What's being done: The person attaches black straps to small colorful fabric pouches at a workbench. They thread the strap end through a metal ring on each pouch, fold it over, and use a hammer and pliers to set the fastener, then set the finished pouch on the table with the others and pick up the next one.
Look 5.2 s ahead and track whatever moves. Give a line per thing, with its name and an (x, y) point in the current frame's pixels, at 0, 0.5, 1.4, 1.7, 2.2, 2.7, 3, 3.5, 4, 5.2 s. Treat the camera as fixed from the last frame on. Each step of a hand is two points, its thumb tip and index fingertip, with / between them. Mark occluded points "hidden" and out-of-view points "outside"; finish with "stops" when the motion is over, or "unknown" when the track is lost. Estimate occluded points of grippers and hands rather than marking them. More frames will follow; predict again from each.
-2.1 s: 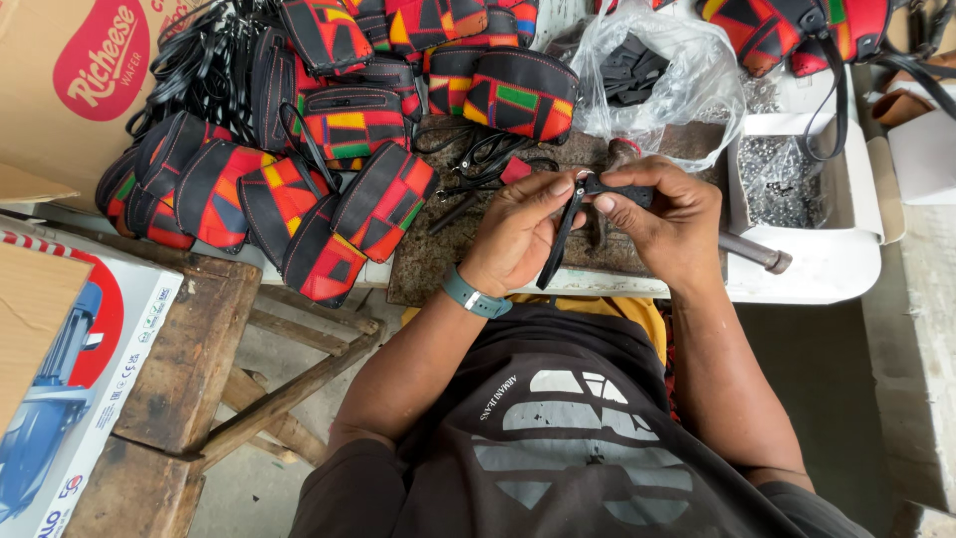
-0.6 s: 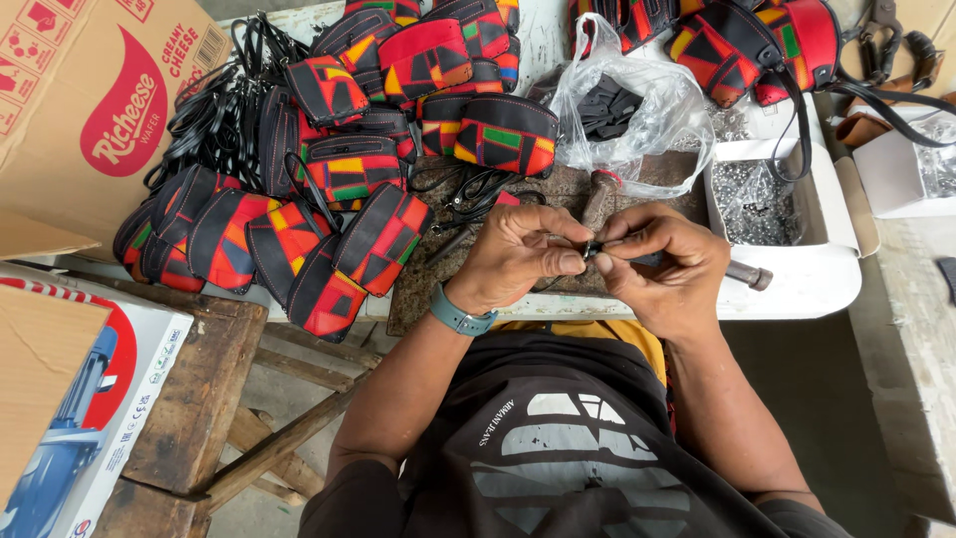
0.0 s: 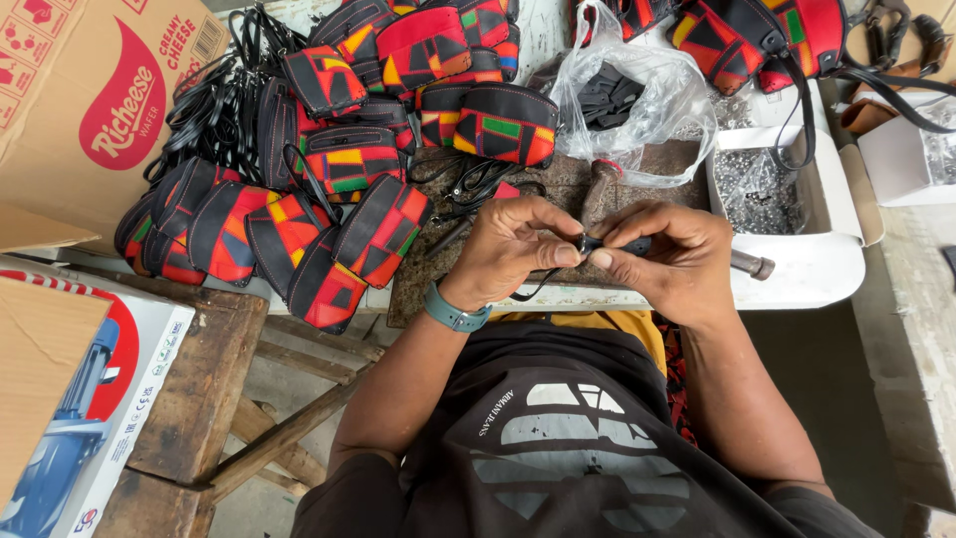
black wrist strap with metal ring: (541, 281) (544, 300) (525, 276) (527, 294) (531, 294) (530, 303) (550, 322) (553, 273) (548, 279) (554, 291)
small black leather tab: (620, 245) (632, 257) (592, 245) (596, 233) (592, 208) (585, 200) (635, 183) (578, 215) (589, 219) (596, 239)
left hand: (573, 256)/(577, 231) (585, 262)/(583, 243) (549, 252)/(555, 233) (552, 234)/(560, 220) (546, 226)/(560, 234) (550, 235)/(563, 240) (561, 259)/(572, 241) (559, 237)/(565, 213) (557, 236)/(562, 210) (558, 237)/(561, 221)
right hand: (598, 261)/(615, 247) (602, 258)/(615, 259) (578, 260)/(593, 239) (583, 245)/(589, 222) (592, 215)/(586, 226) (587, 203)/(573, 210) (630, 188)/(620, 176) (592, 232)/(594, 199) (594, 231)/(605, 212) (579, 249)/(589, 235)

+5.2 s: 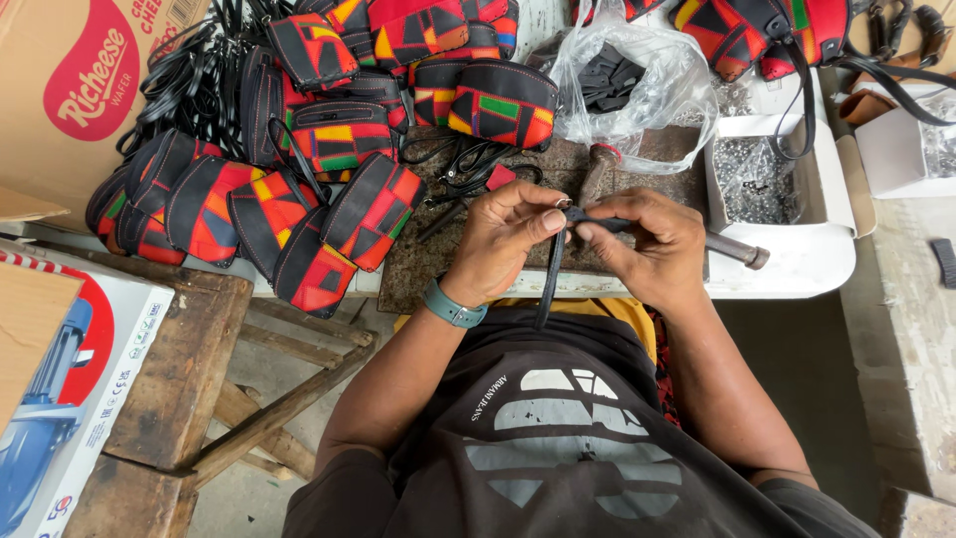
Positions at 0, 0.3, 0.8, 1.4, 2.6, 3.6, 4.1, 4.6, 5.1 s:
black wrist strap with metal ring: (551, 275) (553, 274) (564, 276) (564, 290) (575, 287) (574, 269) (578, 297) (570, 292) (664, 258)
small black leather tab: (597, 221) (574, 218) (584, 221) (582, 252) (591, 236) (585, 244) (577, 246) (573, 240) (642, 166)
colorful patterned pouch: (502, 103) (502, 103) (502, 103) (502, 103) (502, 103) (502, 103) (502, 103) (502, 103) (521, 110)
left hand: (557, 219)/(560, 203) (558, 227)/(562, 212) (566, 233)/(569, 218) (563, 258)/(572, 235) (586, 251)/(587, 226) (573, 256)/(572, 228) (582, 264)/(580, 236) (582, 258)/(580, 234) (578, 80)/(557, 77)
right hand: (579, 232)/(590, 217) (583, 237)/(592, 216) (588, 242)/(602, 229) (592, 263)/(604, 258) (604, 254)/(616, 250) (602, 259)/(619, 254) (602, 257)/(629, 244) (594, 254)/(610, 241) (650, 187)/(663, 161)

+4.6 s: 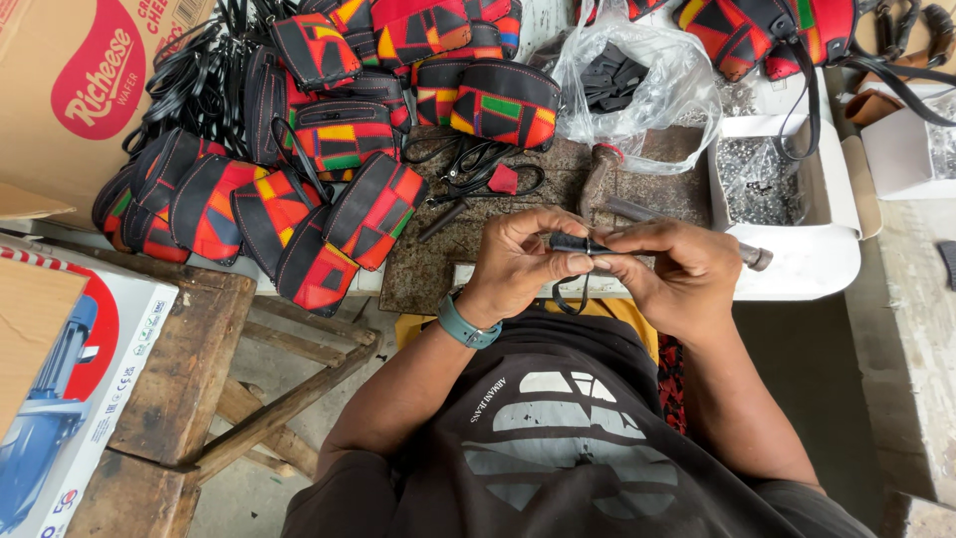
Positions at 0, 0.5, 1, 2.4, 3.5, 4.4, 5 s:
black wrist strap with metal ring: (571, 294) (666, 261) (633, 278) (577, 293) (532, 270) (592, 291) (584, 274)
small black leather tab: (574, 242) (644, 167) (629, 175) (563, 218) (532, 178) (575, 193) (572, 201)
colorful patterned pouch: (505, 103) (522, 110) (573, 157) (553, 173) (530, 137) (534, 136) (526, 124)
left hand: (582, 260)/(581, 236) (581, 80)/(559, 77) (546, 161)/(529, 172) (562, 211)/(564, 204) (528, 165)/(533, 156) (564, 188)/(556, 198) (565, 220)/(558, 215)
right hand: (595, 257)/(611, 243) (652, 188)/(666, 162) (627, 204)/(637, 170) (569, 244)/(590, 181) (761, 167)/(772, 161) (585, 194)/(629, 163) (582, 214)/(615, 170)

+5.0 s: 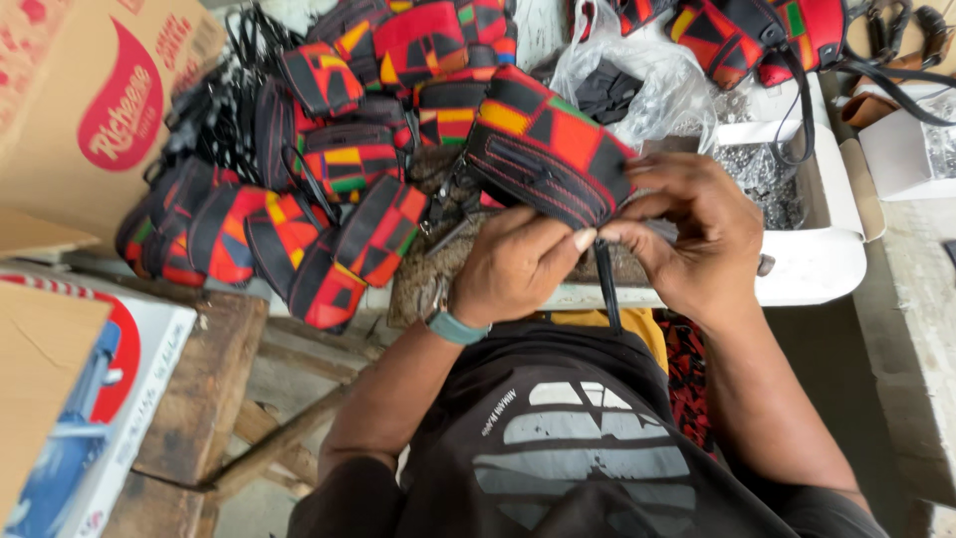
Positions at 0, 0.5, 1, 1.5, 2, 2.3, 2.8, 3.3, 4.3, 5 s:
black wrist strap with metal ring: (608, 287) (597, 331) (578, 95) (640, 92) (595, 89) (570, 96) (559, 98) (562, 96) (515, 75) (557, 71)
small black leather tab: (591, 216) (589, 222) (554, 219) (565, 212) (564, 196) (562, 194) (561, 199) (558, 200) (536, 179) (582, 177)
colorful patterned pouch: (548, 146) (545, 209) (549, 226) (561, 215) (558, 216) (557, 215) (554, 218) (557, 218) (552, 198) (568, 202)
left hand: (586, 235)/(579, 230) (576, 225)/(577, 234) (542, 191)/(543, 199) (545, 219)/(550, 211) (547, 207)/(555, 205) (554, 212)/(552, 202) (537, 214)/(546, 200) (551, 215)/(550, 212) (532, 189)/(527, 192) (572, 195)/(569, 192)
right hand: (603, 228)/(634, 185) (602, 233)/(602, 202) (561, 218)/(573, 196) (558, 233)/(585, 199) (568, 203)/(582, 186) (568, 198)/(579, 186) (570, 205)/(579, 188) (568, 210)/(577, 193) (761, 179)/(775, 172) (592, 205)/(620, 183)

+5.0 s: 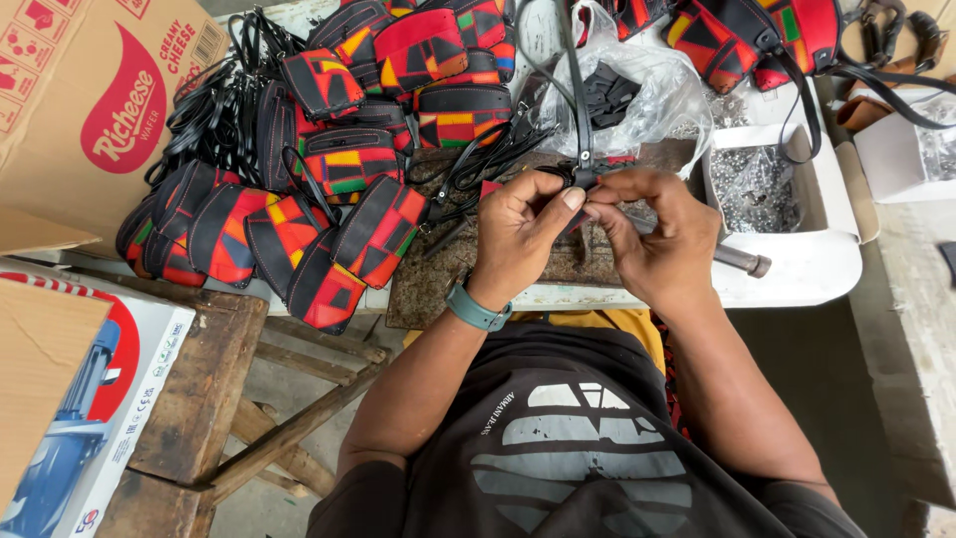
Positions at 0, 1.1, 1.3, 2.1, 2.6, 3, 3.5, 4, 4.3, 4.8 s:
black wrist strap with metal ring: (560, 78) (611, 149) (587, 138) (609, 190) (624, 265) (518, 300) (501, 296) (508, 297) stops
small black leather tab: (584, 178) (585, 222) (580, 217) (575, 259) (575, 278) (457, 325) (435, 315) (439, 313) (445, 313) (448, 316)
colorful patterned pouch: (571, 202) (566, 220) (567, 246) (570, 317) (547, 319) (435, 348) (419, 341) (425, 339) (434, 338) (443, 343)
short metal punch: (447, 239) (447, 239) (447, 239) (447, 239) (442, 223) (438, 208) (393, 297) (398, 310) (425, 305) (427, 312)
metal claw hammer: (669, 239) (669, 239) (669, 239) (669, 239) (669, 239) (669, 239) (669, 239) (669, 239) (669, 239) (617, 224)
left hand: (574, 195)/(571, 193) (572, 245)/(568, 240) (559, 225)/(565, 224) (555, 270)/(561, 274) (473, 240)/(460, 231) (432, 234)/(428, 220) (398, 301)/(403, 286) (412, 317)/(409, 303) (430, 317)/(426, 300) (433, 325)/(428, 309)
right hand: (594, 205)/(620, 183) (587, 232)/(606, 192) (589, 240)/(599, 197) (603, 349)/(594, 280) (581, 345)/(589, 298) (464, 375)/(469, 355) (454, 361)/(444, 342) (450, 348)/(449, 334) (447, 356)/(449, 333) (628, 235)/(641, 216)

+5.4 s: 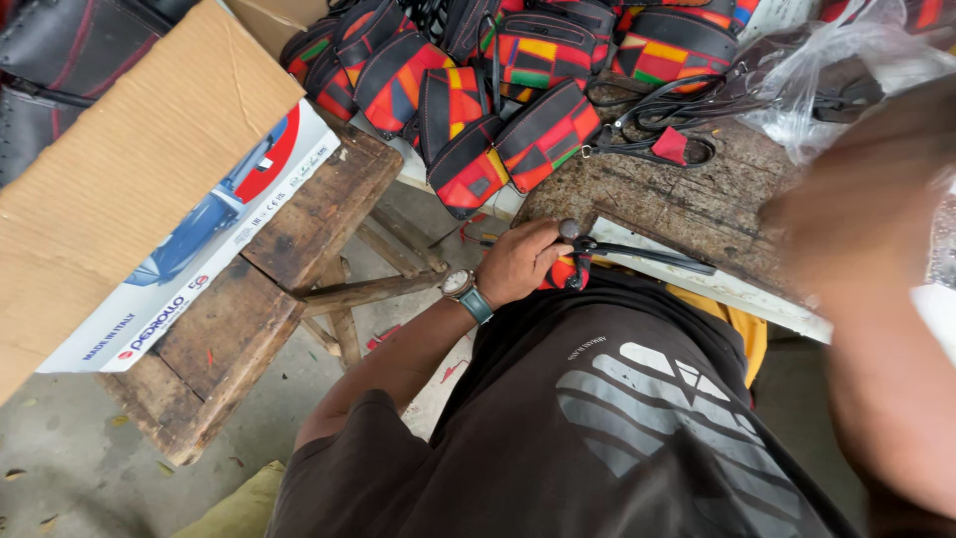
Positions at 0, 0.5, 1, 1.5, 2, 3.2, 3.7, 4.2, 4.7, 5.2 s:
black wrist strap with metal ring: (651, 256) (655, 249) (652, 239) (648, 245) (644, 252) (635, 274) (654, 281) (527, 225) (515, 220) (537, 187)
small black leather tab: (583, 244) (580, 241) hidden hidden hidden (676, 213) (689, 220) (569, 289) hidden hidden
colorful patterned pouch: (568, 269) (571, 267) (551, 255) (657, 203) (688, 158) (657, 150) (657, 153) (590, 287) (549, 252) (544, 251)
short metal punch: (569, 232) (568, 209) (590, 167) hidden hidden hidden hidden (653, 181) stops
metal claw hammer: (866, 164) (848, 196) (854, 216) stops
left hand: (568, 249)/(565, 235) (571, 233)/(564, 221) (589, 195)/(581, 187) (692, 146)/(653, 165) (677, 155)/(681, 173) (661, 209)/(654, 210) (681, 219)/(671, 218) (589, 260)/(601, 273) (555, 233)/(544, 221) (543, 230)/(525, 197)
right hand: (744, 217)/(751, 195) (835, 209)/(852, 179) (567, 288)/(572, 271) (699, 263)/(701, 240) (720, 215)/(725, 221) (685, 220)/(699, 206) (692, 219)/(714, 203) (634, 344)/(614, 309) (559, 262)/(554, 236) (560, 270)/(553, 241)

